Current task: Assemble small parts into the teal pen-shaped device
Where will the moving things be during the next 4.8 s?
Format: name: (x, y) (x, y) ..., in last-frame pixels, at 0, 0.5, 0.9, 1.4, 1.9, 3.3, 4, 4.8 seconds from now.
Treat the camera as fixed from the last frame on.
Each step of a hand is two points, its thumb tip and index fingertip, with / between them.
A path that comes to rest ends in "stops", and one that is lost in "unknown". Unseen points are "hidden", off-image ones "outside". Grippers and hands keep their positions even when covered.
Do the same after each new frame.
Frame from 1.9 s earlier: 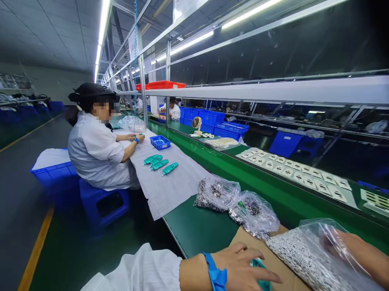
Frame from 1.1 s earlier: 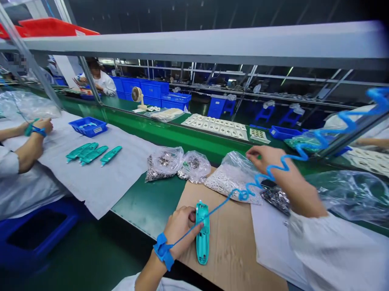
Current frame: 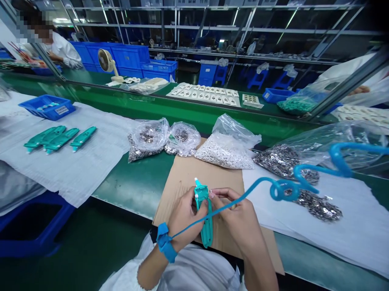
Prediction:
teal pen-shaped device housing: (204, 213) (202, 214) (201, 212) (203, 208) (200, 205) (197, 211) (201, 198) (206, 202)
thin wooden stick tool: hidden hidden hidden (227, 205) (224, 205) (222, 217) hidden hidden
left hand: (208, 198)/(207, 202) (208, 202)/(208, 193) (205, 203)/(209, 200) (211, 210)/(214, 197) (208, 203)/(210, 192) (205, 200)/(208, 199) (199, 189)/(193, 168) (196, 204)/(205, 202)
right hand: (210, 193)/(210, 196) (208, 194)/(210, 197) (206, 196)/(209, 201) (208, 196)/(209, 202) (205, 191)/(206, 198) (204, 193)/(201, 196) (287, 196)/(287, 194) (257, 198)/(250, 195)

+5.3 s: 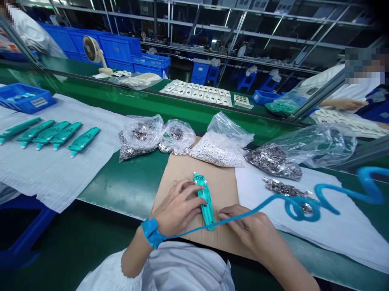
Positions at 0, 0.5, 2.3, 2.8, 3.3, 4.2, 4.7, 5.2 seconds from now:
teal pen-shaped device housing: (205, 201) (206, 202) (191, 201) stops
left hand: (198, 209)/(207, 204) (201, 208)/(205, 203) (188, 205)/(191, 202) stops
right hand: (224, 214)/(218, 219) (222, 227)/(217, 230) (174, 138)/(175, 137) (171, 136)/(174, 135) (181, 133)/(177, 136) (196, 201)/(194, 207) (198, 203)/(192, 205) (196, 203)/(191, 204)

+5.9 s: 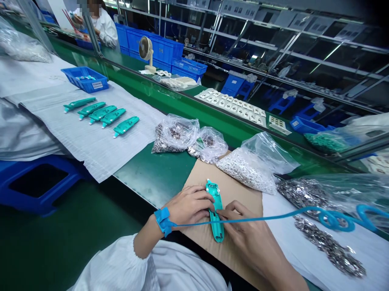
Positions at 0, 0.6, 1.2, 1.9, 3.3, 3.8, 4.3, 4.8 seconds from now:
left hand: (211, 215)/(214, 213) (211, 215)/(214, 212) (210, 218)/(213, 213) (210, 217)/(213, 214) (212, 218)/(212, 211) (212, 217)/(213, 212) (216, 219)/(217, 207) (218, 204)/(215, 205)
right hand: (223, 216)/(217, 218) (204, 149)/(199, 150) (174, 138)/(175, 134) (171, 140)/(172, 134) (224, 215)/(217, 216) (219, 216)/(216, 219) (220, 211)/(219, 216) (220, 210)/(216, 206)

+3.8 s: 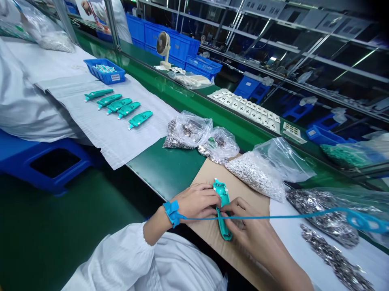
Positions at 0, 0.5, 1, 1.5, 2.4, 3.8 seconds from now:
left hand: (218, 214)/(219, 210) (223, 216)/(224, 205) (228, 202)/(224, 202) (223, 205)/(228, 198) (220, 208)/(221, 204) (222, 211)/(222, 208)
right hand: (226, 214)/(222, 217) (228, 209)/(226, 213) (229, 208)/(225, 203) (241, 213)/(234, 212) (233, 212)/(224, 215) (282, 188)/(260, 195)

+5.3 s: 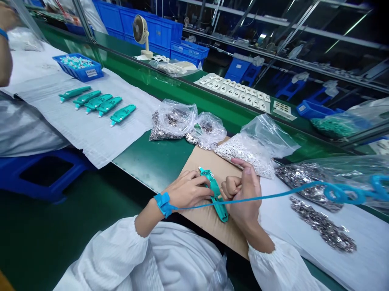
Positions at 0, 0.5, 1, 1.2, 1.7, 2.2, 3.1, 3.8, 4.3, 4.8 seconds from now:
thin wooden stick tool: (234, 192) (252, 199) (276, 208) (267, 222) (248, 215) (247, 213) stops
left hand: (213, 201)/(214, 196) (211, 198)/(211, 196) (212, 198)/(216, 191) (222, 216)/(218, 195) (224, 215)/(216, 196) (227, 217)/(216, 197) (226, 216)/(216, 198) (225, 215)/(216, 198) (227, 213)/(215, 199) (226, 209)/(216, 199)
right hand: (246, 165)/(235, 163) (233, 167)/(221, 160) (309, 184)/(278, 169) (305, 204)/(273, 188) (276, 197)/(255, 185) (280, 197)/(259, 187) (272, 197)/(252, 192) (278, 204)/(257, 198) stops

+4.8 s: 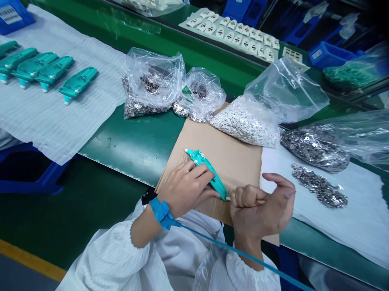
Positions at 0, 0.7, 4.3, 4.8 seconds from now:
left hand: (224, 194)/(211, 181) (221, 197)/(212, 180) (208, 167)/(197, 148) (214, 183)/(212, 172)
right hand: (293, 188)/(266, 180) (264, 183)/(244, 182) (254, 94)/(257, 88) unknown

